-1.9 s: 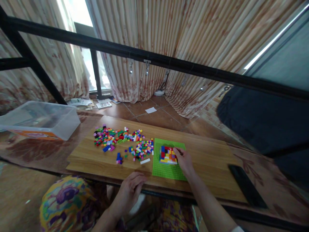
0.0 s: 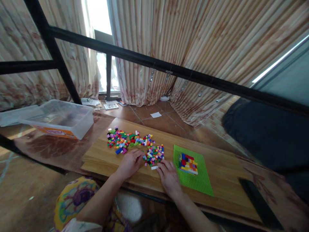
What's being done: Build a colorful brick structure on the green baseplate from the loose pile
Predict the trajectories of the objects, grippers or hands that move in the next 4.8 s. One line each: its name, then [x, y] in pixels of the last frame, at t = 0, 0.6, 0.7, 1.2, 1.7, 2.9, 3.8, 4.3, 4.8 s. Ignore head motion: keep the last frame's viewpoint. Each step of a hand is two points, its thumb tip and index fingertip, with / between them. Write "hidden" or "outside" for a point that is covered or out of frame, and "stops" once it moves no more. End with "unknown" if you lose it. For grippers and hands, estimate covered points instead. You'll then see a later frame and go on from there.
long white brick: [155, 168] [184, 169] [187, 169] [191, 163] [190, 162] hidden hidden hidden hidden
right hand: [159, 168]/[155, 165] [189, 171]/[187, 170] [196, 168]/[194, 169] [192, 163]/[190, 163] [194, 158]/[192, 157] [181, 146]/[180, 151] [193, 154]/[192, 152] [190, 159]/[189, 155] [189, 158]/[189, 155]

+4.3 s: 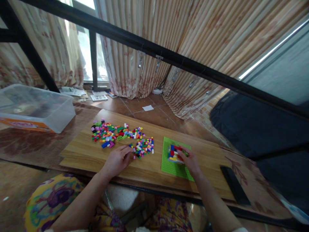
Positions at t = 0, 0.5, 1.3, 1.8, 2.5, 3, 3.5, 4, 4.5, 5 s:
small white brick: [153, 151] [153, 151] [153, 151] [153, 151] [153, 151] [153, 151] [153, 151] [161, 159] [156, 168] [173, 178]
left hand: [131, 153]/[135, 153] [134, 154]/[136, 153] [133, 154]/[135, 155] [133, 153]/[136, 153] [132, 153]/[135, 155] [129, 152]/[133, 153] [129, 151]/[133, 152] [130, 151]/[133, 151] [157, 172]/[158, 172] [177, 181]/[175, 184]
right hand: [178, 151]/[178, 147] [177, 150]/[177, 147] [190, 141]/[185, 141] [182, 149]/[179, 146] [187, 149]/[183, 145] [151, 153]/[149, 149] [155, 152]/[151, 149] [163, 159]/[162, 155] [158, 170]/[157, 168] [176, 178]/[171, 177]

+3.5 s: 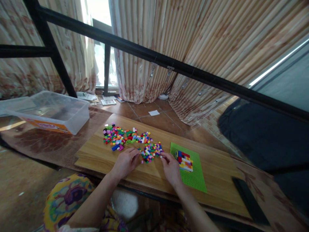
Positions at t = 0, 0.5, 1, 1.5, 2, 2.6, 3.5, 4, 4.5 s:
small white brick: [161, 156] [170, 165] [165, 174] [182, 185] [200, 170] [192, 162] [190, 161] [195, 163] [192, 179]
left hand: [138, 155]/[142, 156] [139, 155]/[142, 155] [166, 178]/[167, 178] [188, 190]/[185, 192] [171, 177]/[169, 177] [168, 173]/[167, 172] [168, 174]/[168, 173] [171, 173]/[170, 173] [197, 180]/[193, 183]
right hand: [163, 158]/[159, 154] [172, 166]/[170, 161] [168, 176]/[166, 175] [186, 186]/[180, 184] [203, 171]/[198, 170] [194, 162]/[190, 163] [192, 161]/[189, 163] [197, 168]/[191, 164] [195, 184]/[191, 178]

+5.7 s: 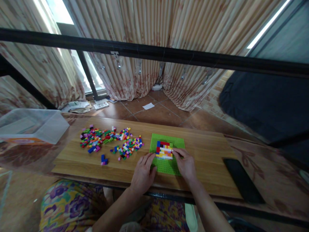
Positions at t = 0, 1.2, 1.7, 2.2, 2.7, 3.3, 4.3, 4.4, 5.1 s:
blue and purple brick piece: [105, 162] [105, 162] [105, 162] [105, 162] [105, 162] [105, 162] [118, 166] stops
left hand: [154, 168]/[156, 155] [155, 169]/[158, 157] [155, 169]/[158, 157] [153, 169]/[155, 157] [151, 171]/[153, 160] [100, 173]/[99, 162] [115, 172]/[121, 159] [117, 172]/[123, 157] [119, 170]/[123, 159]
right hand: [174, 152]/[171, 151] [172, 147]/[172, 147] [171, 147]/[172, 147] [173, 147]/[172, 149] [171, 148]/[172, 148] [127, 167]/[126, 163] [122, 167]/[117, 161] [123, 168]/[119, 160] [125, 168]/[121, 162]

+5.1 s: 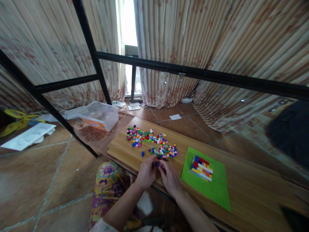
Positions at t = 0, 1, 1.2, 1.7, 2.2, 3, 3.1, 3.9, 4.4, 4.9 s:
blue and purple brick piece: [157, 164] [167, 173] [178, 178] [216, 178] [201, 165] hidden hidden hidden hidden hidden
small blue brick: [143, 153] [143, 153] [143, 153] [143, 153] [143, 153] [143, 153] [143, 153] [143, 153] [143, 154] [150, 166]
left hand: [154, 168]/[160, 160] [168, 173]/[169, 173] [178, 180]/[181, 178] [182, 183]/[186, 178] [182, 184]/[187, 182] [183, 185]/[188, 185] [183, 186]/[188, 185] [182, 188]/[187, 188] [142, 156]/[141, 149] [150, 168]/[153, 165]
right hand: [161, 168]/[158, 161] [170, 177]/[166, 173] [181, 182]/[177, 179] [220, 182]/[215, 180] [204, 167]/[199, 164] [204, 163]/[207, 159] [204, 162]/[207, 159] [203, 163]/[205, 160] [214, 173]/[217, 167] [188, 190]/[186, 180]

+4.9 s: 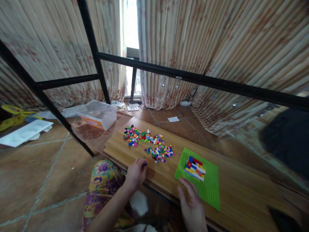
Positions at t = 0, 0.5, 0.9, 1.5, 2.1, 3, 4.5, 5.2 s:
small blue brick: [145, 165] [172, 188] [193, 175] [193, 166] hidden hidden hidden hidden
left hand: [145, 167]/[148, 164] [173, 188]/[173, 186] [163, 177]/[164, 175] [158, 172]/[159, 170] [158, 172]/[159, 170] [158, 172]/[160, 171] [146, 154]/[148, 153] [145, 152]/[148, 153]
right hand: [180, 189]/[179, 180] [173, 193]/[170, 187] [196, 180]/[193, 176] [195, 169]/[194, 167] [198, 164]/[204, 160] [196, 164]/[199, 160] [162, 169]/[160, 162] [156, 162]/[155, 158]

